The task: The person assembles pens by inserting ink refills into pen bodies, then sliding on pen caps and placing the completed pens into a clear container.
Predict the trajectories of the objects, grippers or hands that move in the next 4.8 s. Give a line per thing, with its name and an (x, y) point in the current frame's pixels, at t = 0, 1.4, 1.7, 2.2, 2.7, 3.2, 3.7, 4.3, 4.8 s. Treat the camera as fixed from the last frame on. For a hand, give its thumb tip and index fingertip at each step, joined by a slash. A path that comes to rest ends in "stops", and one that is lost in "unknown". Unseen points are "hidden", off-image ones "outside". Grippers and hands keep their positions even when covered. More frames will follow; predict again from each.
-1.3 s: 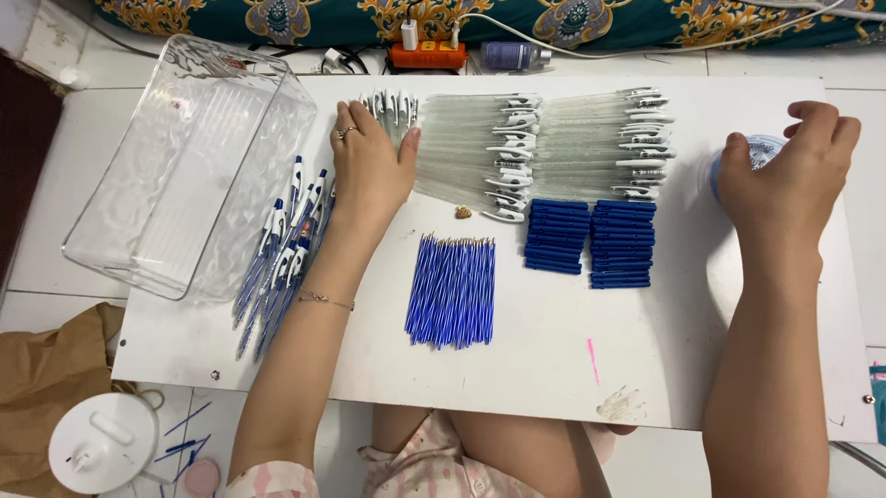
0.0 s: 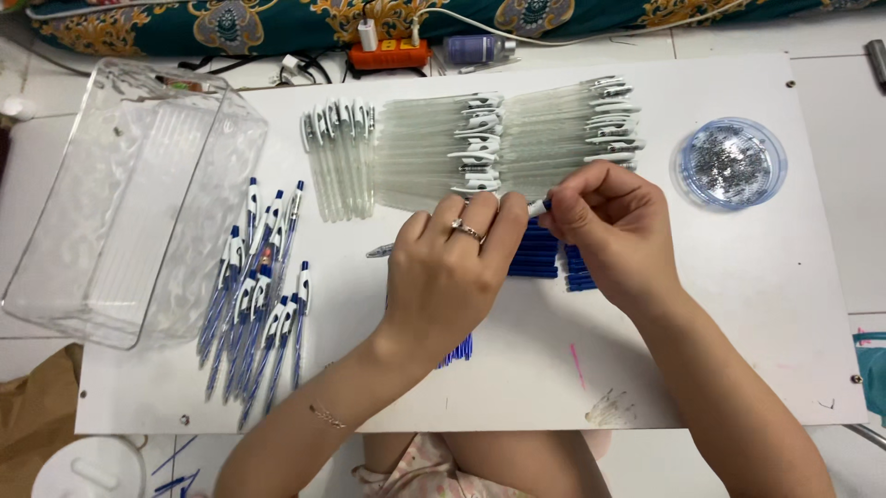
clear pen barrel with white clip: (464, 228) (455, 247) (461, 252) (460, 250) (446, 231) (411, 217) (419, 224) (387, 200) (359, 195)
dark blue pen cap: (545, 205) hidden hidden (519, 225) (534, 203) (556, 182) (543, 198) (522, 202) (522, 202)
blue striped ink refill: hidden hidden hidden hidden hidden (487, 177) (503, 190) (642, 132) (421, 310)
left hand: (496, 209)/(509, 208) (497, 231)/(508, 225) (501, 234)/(505, 235) (501, 243)/(500, 233) (482, 216)/(495, 210) (449, 182)/(474, 176) (466, 203)/(487, 187) (420, 167)/(443, 152) (395, 157)/(426, 143)
right hand: (553, 188)/(552, 200) (514, 214)/(523, 226) (515, 209)/(523, 226) (520, 207)/(525, 229) (559, 171)/(553, 191) (574, 181)/(566, 178) (546, 201)/(543, 195) (734, 107)/(722, 143) (421, 354)/(421, 350)

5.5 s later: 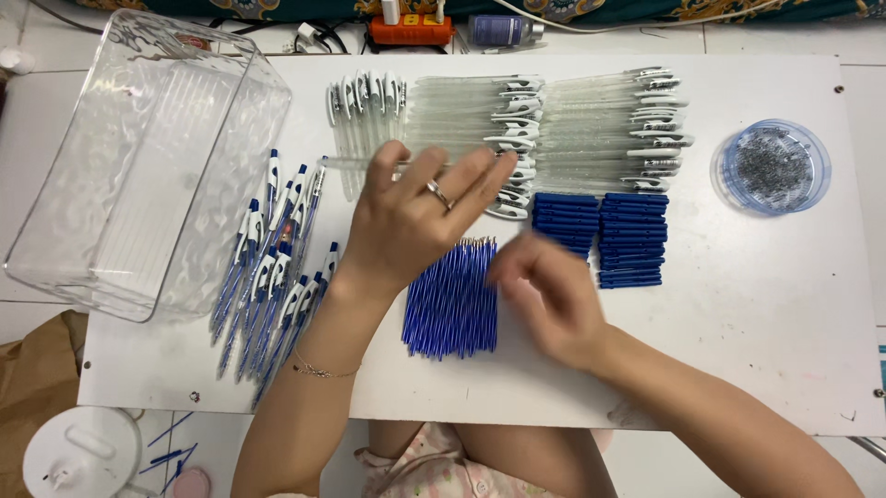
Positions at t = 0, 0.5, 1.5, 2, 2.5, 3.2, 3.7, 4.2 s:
clear pen barrel with white clip: (408, 166) (460, 187) (315, 119) (329, 126) (334, 139) stops
clear pen barrel with white clip: (310, 214) (310, 214) hidden hidden hidden (307, 220) (490, 227) (513, 248)
dark blue pen cap: (328, 161) (328, 161) hidden hidden hidden (324, 166) (579, 188) (584, 210)
left hand: (466, 164)/(510, 155) (530, 222)/(525, 224) (310, 114)/(316, 92) (323, 113)/(324, 93) (307, 137)/(321, 104) (297, 205)/(298, 195) (533, 213)/(545, 193) (548, 229)/(558, 231)
right hand: (511, 275)/(500, 286) (548, 203)/(516, 221) (734, 121)/(756, 138) (731, 123)/(748, 139) (729, 123)/(747, 146) (729, 121)/(750, 139) (586, 210)/(577, 203) (582, 199)/(584, 216)

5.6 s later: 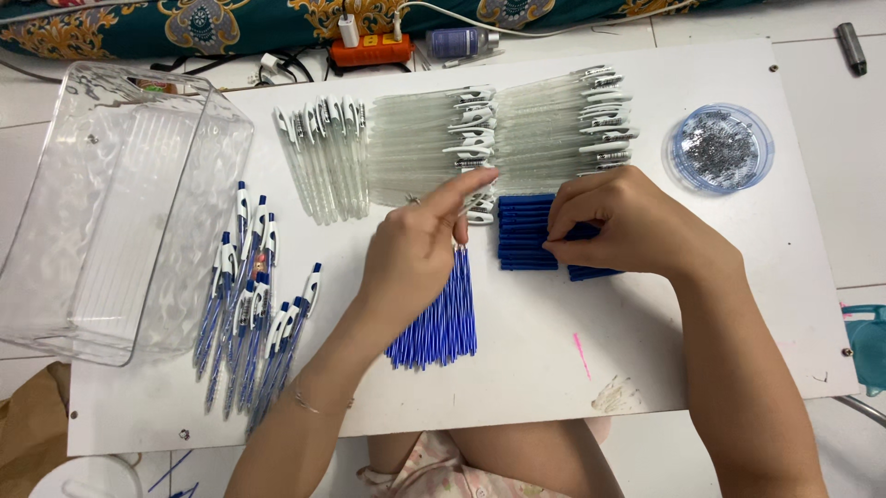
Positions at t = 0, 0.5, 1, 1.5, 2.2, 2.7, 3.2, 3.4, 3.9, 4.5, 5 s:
clear pen barrel with white clip: (429, 210) (432, 225) (404, 205) (373, 188) (385, 183) (427, 191) (211, 101) (240, 131) (288, 164) (292, 163) (293, 171)
blue striped ink refill: hidden (493, 214) (608, 108) (427, 308) hidden hidden hidden hidden hidden hidden hidden
left hand: (451, 209)/(494, 178) (487, 226)/(518, 208) (437, 177)/(482, 172) (405, 160)/(452, 146) (417, 168)/(459, 155) (480, 214)/(501, 207) (228, 137)/(204, 84) (250, 144)/(242, 127) (295, 153)/(285, 142) (299, 157)/(292, 152) (285, 183)/(285, 199)
right hand: (543, 246)/(550, 244) (519, 213)/(512, 208) (705, 99)/(697, 122) (428, 366)/(426, 362) (423, 370)/(412, 357) (510, 192)/(495, 211) (742, 75)/(740, 73) (740, 80)/(736, 93) (734, 81)/(729, 93) stops

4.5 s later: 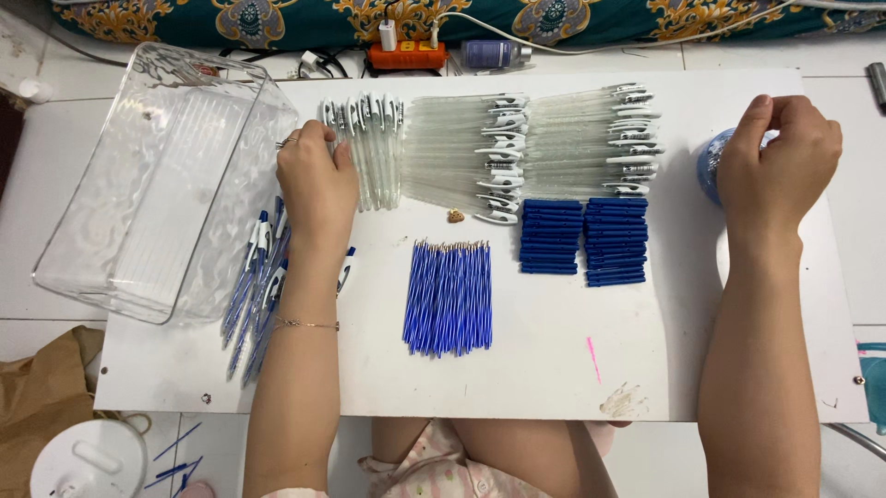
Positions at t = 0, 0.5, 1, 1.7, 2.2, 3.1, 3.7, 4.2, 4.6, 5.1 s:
clear pen barrel with white clip: (336, 290) (336, 290) (339, 311) (480, 240) (502, 233) (483, 261) (465, 217) (477, 230) (481, 228) (453, 194)
dark blue pen cap: (350, 252) (350, 252) (361, 264) hidden hidden (551, 223) (573, 236) hidden hidden hidden
blue striped ink refill: hidden hidden hidden hidden hidden hidden (507, 202) (527, 216) (542, 212) (508, 258)
left hand: (339, 146)/(334, 140) (328, 166)/(326, 182) (362, 282)/(352, 274) (560, 223)/(566, 209) (542, 228)/(541, 221) (515, 233)/(535, 231) (490, 208)/(507, 207) (510, 217)/(525, 216) (513, 217)/(530, 217) (467, 179)/(485, 176)
right hand: (768, 104)/(760, 116) (762, 103)/(755, 113) (743, 101)/(729, 108) (576, 196)/(575, 210) (549, 213)/(556, 227) (581, 203)/(572, 205) (566, 237)/(566, 240) (543, 243)/(540, 219) (575, 178)/(576, 184) (526, 274)/(526, 277)

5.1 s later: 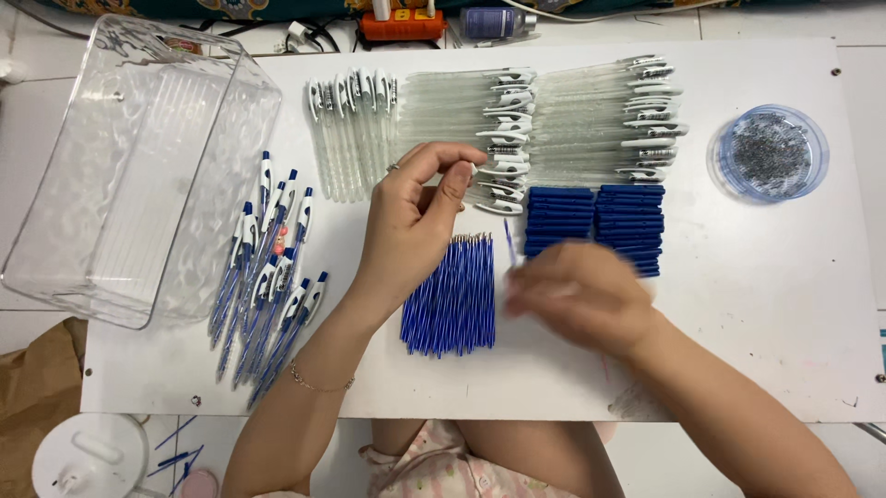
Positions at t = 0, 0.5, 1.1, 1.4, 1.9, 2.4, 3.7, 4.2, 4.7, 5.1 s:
clear pen barrel with white clip: (450, 187) (428, 225) (524, 193) (617, 194) (646, 162) (672, 134) (324, 141) hidden hidden hidden
clear pen barrel with white clip: (282, 332) (282, 332) (282, 332) (282, 332) hidden hidden (269, 329) (488, 320) (514, 199) (506, 219)
dark blue pen cap: (305, 282) (305, 282) (305, 282) (305, 282) hidden hidden (293, 278) (535, 277) (542, 162) (553, 171)
blue striped ink refill: (511, 256) (444, 300) hidden hidden hidden hidden hidden hidden hidden hidden
left hand: (466, 165)/(486, 162) (421, 135)/(435, 125) (444, 153)/(461, 159) (496, 186)/(515, 194) (337, 95)/(333, 110) (255, 104)/(260, 113) (303, 303)/(304, 308) (500, 279)/(513, 297) (504, 178)/(503, 206) (542, 214)/(551, 196)
right hand: (531, 275)/(531, 276) (428, 366)/(433, 359) (498, 264)/(528, 216) (590, 194)/(578, 188) (860, 73)/(877, 22) (648, 102)/(626, 102) (336, 167)/(325, 160) (504, 265)/(480, 252) (782, 137)/(795, 149) (589, 198)/(588, 190)

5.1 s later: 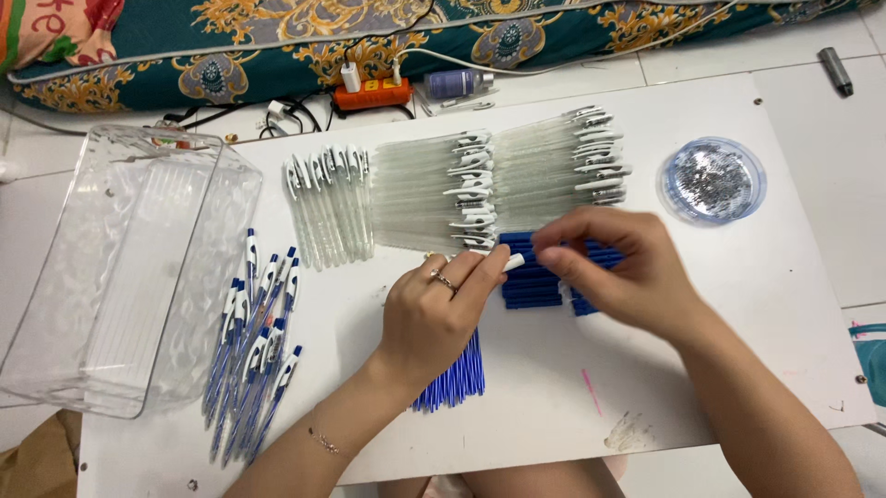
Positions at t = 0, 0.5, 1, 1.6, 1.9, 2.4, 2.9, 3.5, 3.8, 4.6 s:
clear pen barrel with white clip: (464, 279) (463, 286) (451, 280) (413, 256) (415, 255) (437, 274) (402, 241) (374, 230) (377, 234) (575, 249)
dark blue pen cap: (503, 229) (516, 238) (530, 247) (547, 274) hidden hidden hidden hidden hidden hidden
blue striped ink refill: hidden hidden hidden hidden hidden hidden (628, 205) (437, 349) (434, 350) hidden
left hand: (500, 268)/(505, 251) (500, 278)/(512, 271) (481, 267)/(505, 252) (422, 243)/(465, 224) (446, 234)/(473, 227) (503, 270)/(512, 262) (416, 212)/(452, 208) (390, 207)/(424, 190) (394, 212)/(427, 193) (492, 269)/(502, 262)
right hand: (538, 250)/(537, 242) (525, 256)/(528, 270) (562, 235)/(559, 233) (541, 272)/(543, 277) (543, 275)/(538, 268) (514, 266)/(512, 263) (678, 157)/(671, 158) (437, 409)/(438, 398) (442, 420)/(427, 406) (567, 258)/(549, 240)

